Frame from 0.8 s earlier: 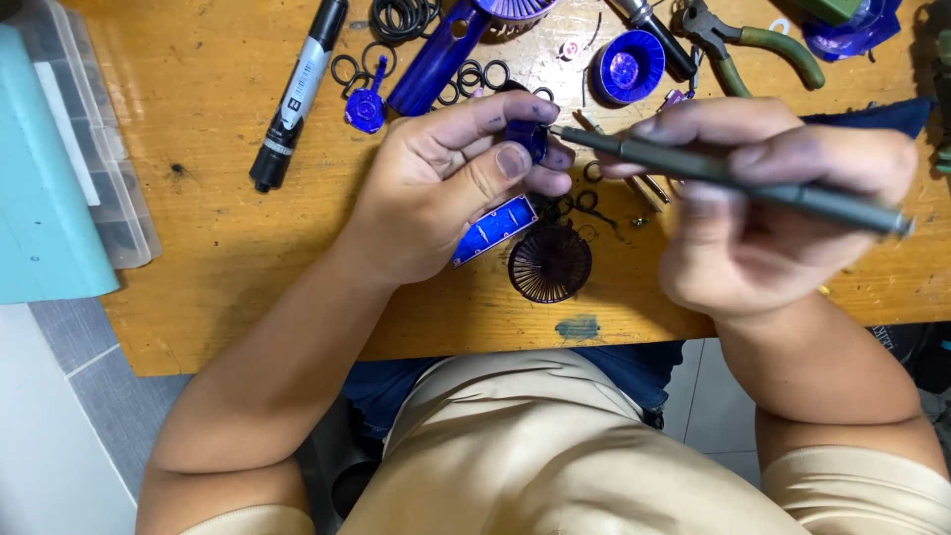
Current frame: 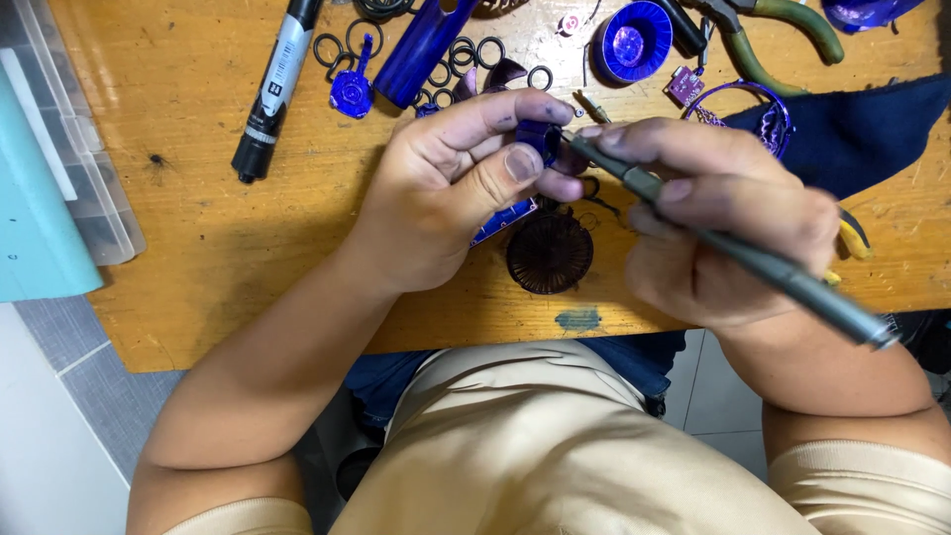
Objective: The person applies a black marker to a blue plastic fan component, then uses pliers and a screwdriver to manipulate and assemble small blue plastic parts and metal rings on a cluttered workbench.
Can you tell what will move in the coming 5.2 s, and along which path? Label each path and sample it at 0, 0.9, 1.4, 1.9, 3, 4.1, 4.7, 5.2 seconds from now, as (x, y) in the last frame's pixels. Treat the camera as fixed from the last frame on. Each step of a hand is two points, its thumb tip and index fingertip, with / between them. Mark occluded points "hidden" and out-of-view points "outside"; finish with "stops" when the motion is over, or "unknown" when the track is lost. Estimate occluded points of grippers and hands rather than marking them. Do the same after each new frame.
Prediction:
small blue cylindrical motor housing: (538, 143) (538, 157) (533, 157) (533, 162) (544, 143) (539, 148) (519, 138) (497, 111)
gray precision screwdriver: (728, 242) (721, 272) (701, 288) (718, 286) (716, 248) (769, 204) (826, 252) (698, 148)
left hand: (537, 160)/(560, 116) (513, 157)/(573, 140) (508, 140)/(568, 152) (506, 147)/(570, 153) (533, 173)/(544, 122) (528, 167)/(546, 129) (516, 152)/(535, 111) (494, 138)/(495, 73)
right hand: (663, 187)/(697, 186) (639, 237)/(678, 233) (620, 262)/(676, 237) (636, 257)/(689, 241) (652, 206)/(694, 193) (716, 179)/(782, 163) (691, 227)/(784, 179) (646, 119)/(638, 101)

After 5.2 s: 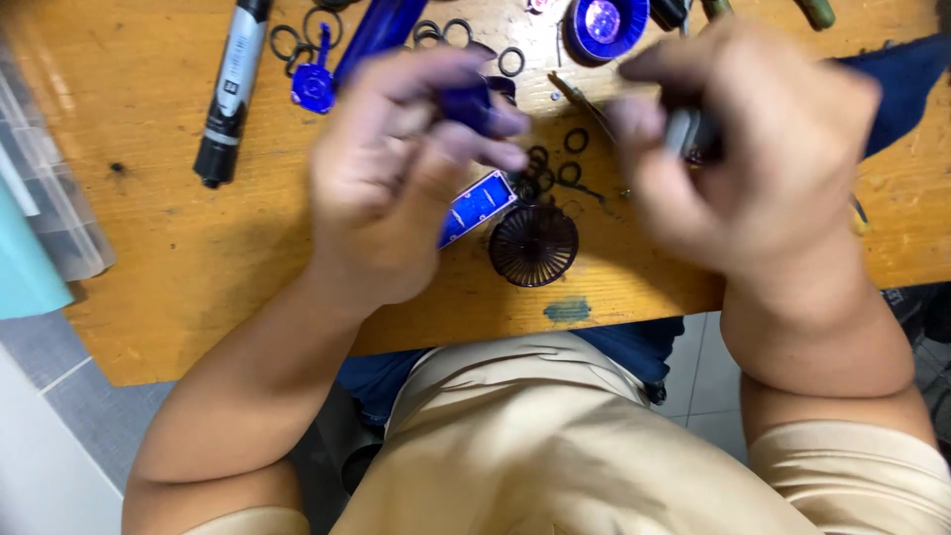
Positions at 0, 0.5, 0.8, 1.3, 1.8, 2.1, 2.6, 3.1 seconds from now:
small blue cylindrical motor housing: (467, 107) (303, 39) (354, 68) (453, 90) (508, 122) (522, 135) stops
gray precision screwdriver: (685, 134) (659, 138) (432, 205) (763, 121) (696, 195) (661, 194) (670, 196) (669, 199)
small copper motor rotor: hidden (449, 165) (485, 143) (584, 82) (542, 127) (536, 139) (542, 142) (547, 142)
left hand: (463, 136)/(463, 66) (278, 56)/outside (319, 70)/(327, 50) (436, 118)/(465, 54) (501, 153)/(515, 84) (511, 164)/(526, 96) stops
right hand: (628, 105)/(620, 87) (614, 170)/(577, 125) (474, 182)/(473, 172) (624, 84)/(618, 74) (578, 145)/(583, 121) (566, 155)/(570, 133) (574, 148)/(581, 134) (591, 144)/(599, 128)

